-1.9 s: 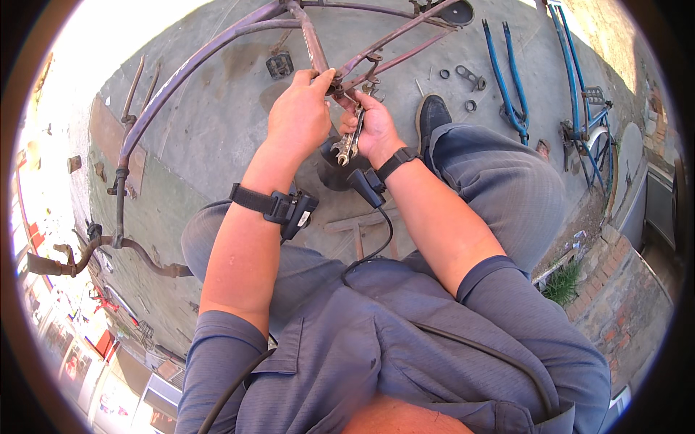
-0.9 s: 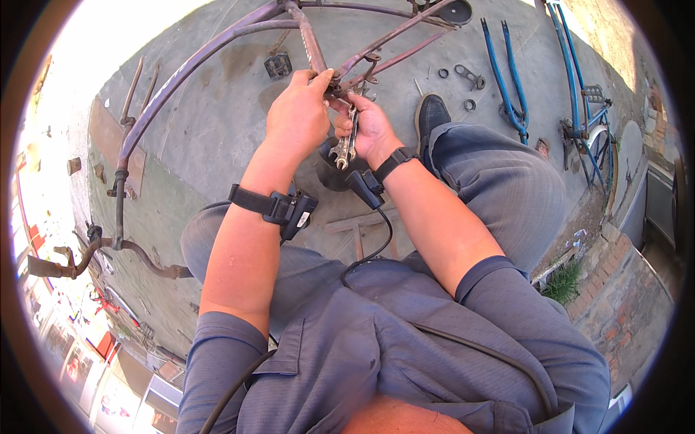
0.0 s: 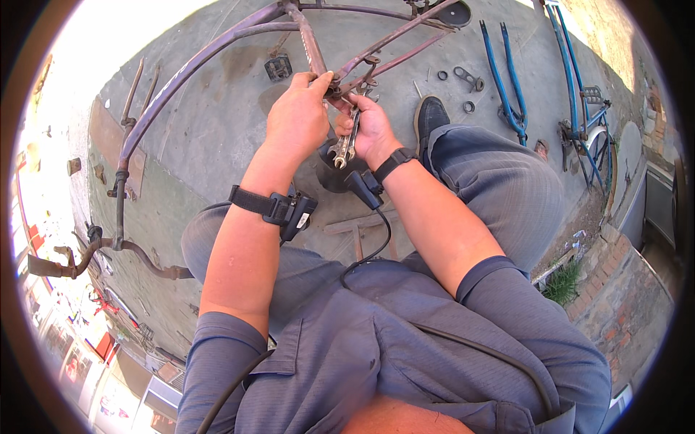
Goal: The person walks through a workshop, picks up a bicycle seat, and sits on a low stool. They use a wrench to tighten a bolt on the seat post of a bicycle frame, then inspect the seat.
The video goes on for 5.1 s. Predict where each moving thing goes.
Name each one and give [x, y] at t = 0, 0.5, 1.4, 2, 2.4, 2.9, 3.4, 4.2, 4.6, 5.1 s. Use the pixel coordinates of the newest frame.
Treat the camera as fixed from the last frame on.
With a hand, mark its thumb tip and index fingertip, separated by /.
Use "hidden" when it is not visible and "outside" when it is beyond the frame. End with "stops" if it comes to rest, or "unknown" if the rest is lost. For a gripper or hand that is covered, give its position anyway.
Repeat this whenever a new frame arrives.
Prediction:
bunch of silver wrenches: [349, 137] [346, 136] [346, 135] [345, 135] [345, 133] [345, 134] [344, 134] [360, 131] [382, 123] [381, 127]
right hand: [350, 94]/[336, 96] [345, 95]/[337, 96] [345, 94]/[336, 96] [345, 94]/[336, 97] [344, 93]/[336, 97] [344, 94]/[335, 97] [344, 94]/[337, 97] [358, 102]/[351, 105] [380, 104]/[378, 105] [380, 114]/[380, 110]

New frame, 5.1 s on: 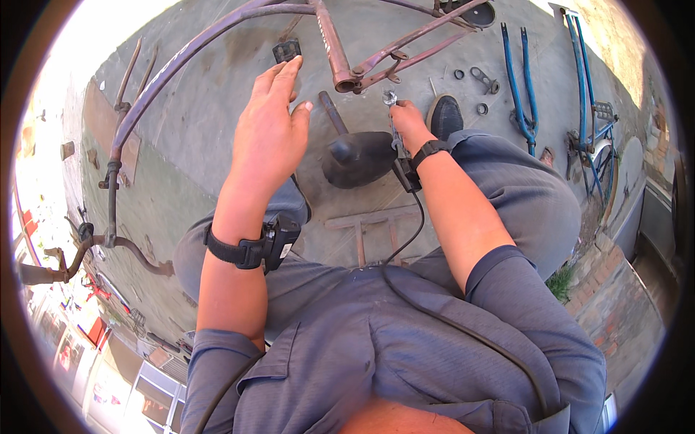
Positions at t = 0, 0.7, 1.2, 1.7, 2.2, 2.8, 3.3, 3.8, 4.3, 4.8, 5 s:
bunch of silver wrenches: [394, 124] [367, 120] stops
black bicycle seat with post: [357, 159] [357, 159] [351, 163] [351, 172] [318, 252] [305, 278] [316, 281] [349, 263] [358, 260] [367, 264] [366, 262]
left hand: [300, 105]/[298, 60] [294, 109]/[290, 68] [331, 160]/[313, 144] [303, 158]/[299, 158] [246, 205]/[249, 206] [289, 233]/[247, 209] [297, 243]/[260, 217] [310, 239]/[290, 221] [315, 237]/[296, 221] [321, 237]/[301, 221] [321, 235]/[301, 218]
right hand: [391, 108]/[391, 104] [370, 138]/[379, 128] [374, 143]/[380, 138] [375, 130]/[376, 128] [384, 143]/[375, 131] [377, 203]/[377, 167] [386, 216]/[383, 180] [414, 209]/[402, 197] [413, 209]/[411, 210] [426, 206]/[425, 208] [426, 202]/[424, 202]

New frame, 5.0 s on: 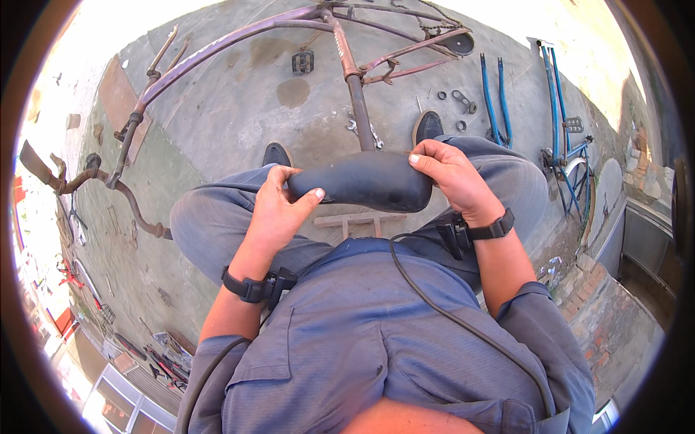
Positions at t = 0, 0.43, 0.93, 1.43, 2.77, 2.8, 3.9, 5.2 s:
black bicycle seat with post: [364, 181] [364, 176] [363, 158] [362, 158] [357, 144] [357, 143] [355, 133] [349, 124]
left hand: [320, 192]/[303, 180] [314, 180]/[296, 167] [314, 162]/[290, 137] [328, 172]/[296, 151] [325, 155]/[284, 128] [327, 155]/[283, 125] [322, 145]/[299, 126] [306, 138]/[300, 131]
right hand: [411, 159]/[409, 163] [412, 144]/[408, 149] [418, 112]/[412, 119] [416, 177]/[415, 121] [409, 157]/[406, 118] [410, 157]/[406, 119] [405, 140]/[396, 106] [386, 123]/[389, 91]

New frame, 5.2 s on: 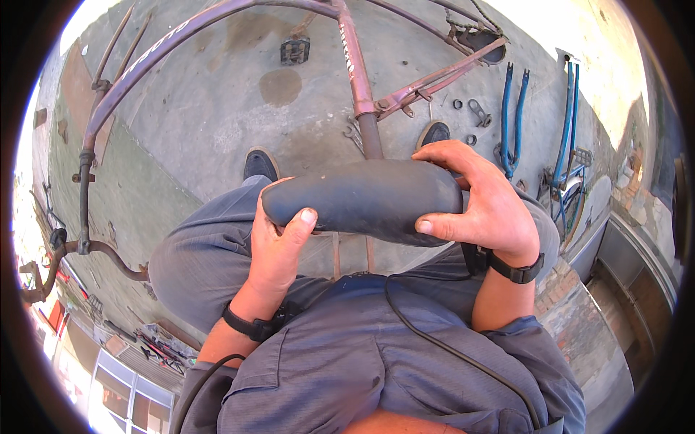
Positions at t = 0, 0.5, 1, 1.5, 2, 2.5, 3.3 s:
black bicycle seat with post: [367, 201] [366, 199] [367, 197] [371, 194] [370, 190] [370, 191] [363, 182]
left hand: [309, 211]/[297, 183] [299, 202]/[295, 183] [293, 197]/[289, 174] [296, 192]/[290, 171] stops
right hand: [420, 230]/[424, 157] [423, 232]/[429, 157] [445, 219]/[447, 152] [450, 215]/[450, 160] [444, 208]/[446, 159] [448, 203]/[447, 159] [478, 162]/[462, 146]

